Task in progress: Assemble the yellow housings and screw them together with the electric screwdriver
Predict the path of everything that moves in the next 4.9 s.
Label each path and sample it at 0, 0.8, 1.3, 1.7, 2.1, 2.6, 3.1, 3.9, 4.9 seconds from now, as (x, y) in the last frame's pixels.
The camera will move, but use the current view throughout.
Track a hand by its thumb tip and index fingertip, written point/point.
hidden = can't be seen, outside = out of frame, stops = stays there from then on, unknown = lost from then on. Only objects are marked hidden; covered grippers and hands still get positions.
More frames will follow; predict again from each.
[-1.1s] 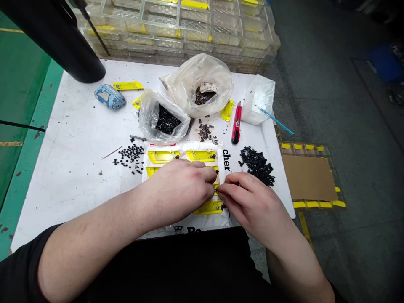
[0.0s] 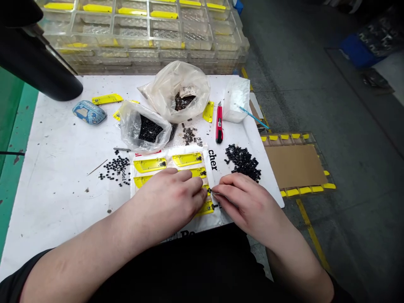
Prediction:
small dark metal clip: hidden hidden hidden hidden hidden (194, 139) (190, 143) (185, 151) (210, 209)
left hand: (198, 199)/(204, 193) (196, 201)/(204, 194) (199, 201)/(200, 197) (198, 200)/(198, 198) (197, 200)/(197, 200) (198, 200)/(197, 200) (185, 155)/(190, 146) (182, 147)/(182, 163) (199, 214)/(191, 216)
right hand: (219, 197)/(213, 192) (218, 191)/(214, 190) (216, 200)/(207, 193) (221, 186)/(212, 178) (201, 142)/(197, 141) (195, 141)/(194, 139) (196, 139)/(196, 139) (192, 155)/(186, 149) (219, 212)/(212, 210)

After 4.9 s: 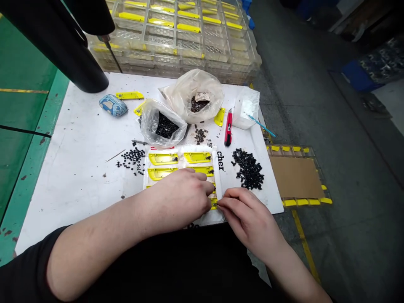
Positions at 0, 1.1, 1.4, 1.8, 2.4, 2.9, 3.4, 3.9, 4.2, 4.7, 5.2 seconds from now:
left hand: (205, 207)/(198, 209) (205, 206)/(198, 209) (207, 208)/(199, 210) (211, 210)/(211, 210) (208, 210)/(211, 210) (208, 211)/(209, 210) (204, 177)/(202, 177) (167, 134)/(164, 137) (164, 130)/(165, 132) (162, 125)/(163, 127) (170, 130)/(163, 129)
right hand: (224, 208)/(218, 205) (222, 208)/(216, 204) (222, 209)/(216, 202) (229, 207)/(224, 204) (226, 204)/(223, 203) (224, 210)/(218, 205) (233, 210)/(231, 204) (231, 180)/(230, 178) (175, 110)/(177, 105) unknown

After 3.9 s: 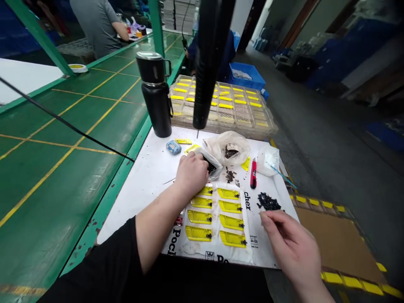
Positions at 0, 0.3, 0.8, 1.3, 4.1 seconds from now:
black electric screwdriver: (211, 57) (211, 57) (214, 43) (300, 153) (308, 179)
left hand: (208, 171)/(204, 172) (207, 168)/(206, 169) (208, 164)/(205, 165) (212, 169)/(206, 167) (247, 203)/(244, 193)
right hand: (263, 218)/(261, 216) (228, 161)/(226, 157) outside/(196, 44) (268, 162)/(263, 135) (327, 178)/(316, 167)

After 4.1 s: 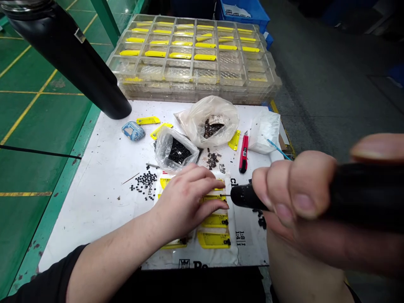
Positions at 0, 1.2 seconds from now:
black electric screwdriver: (338, 192) (273, 154)
left hand: (226, 204)/(223, 189) (209, 186)/(203, 188)

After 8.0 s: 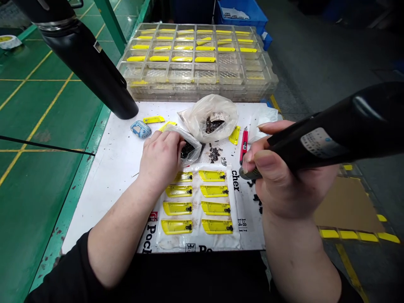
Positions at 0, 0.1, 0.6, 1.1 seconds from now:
black electric screwdriver: (328, 135) (329, 135) (314, 158) (322, 175)
left hand: (183, 142)/(179, 146) (186, 143)/(179, 151) (225, 190)/(213, 187) (225, 192)/(218, 191)
right hand: (255, 152)/(259, 146) (260, 153)/(266, 134) (359, 168)/(277, 142) (352, 163)/(341, 156)

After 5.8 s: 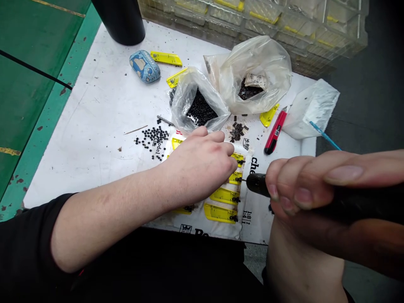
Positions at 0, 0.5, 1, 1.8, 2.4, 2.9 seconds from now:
left hand: (228, 173)/(217, 174) (225, 173)/(216, 174) (225, 173)/(215, 171) (230, 175)/(220, 169) (205, 118)/(201, 121) (210, 108)/(204, 110)

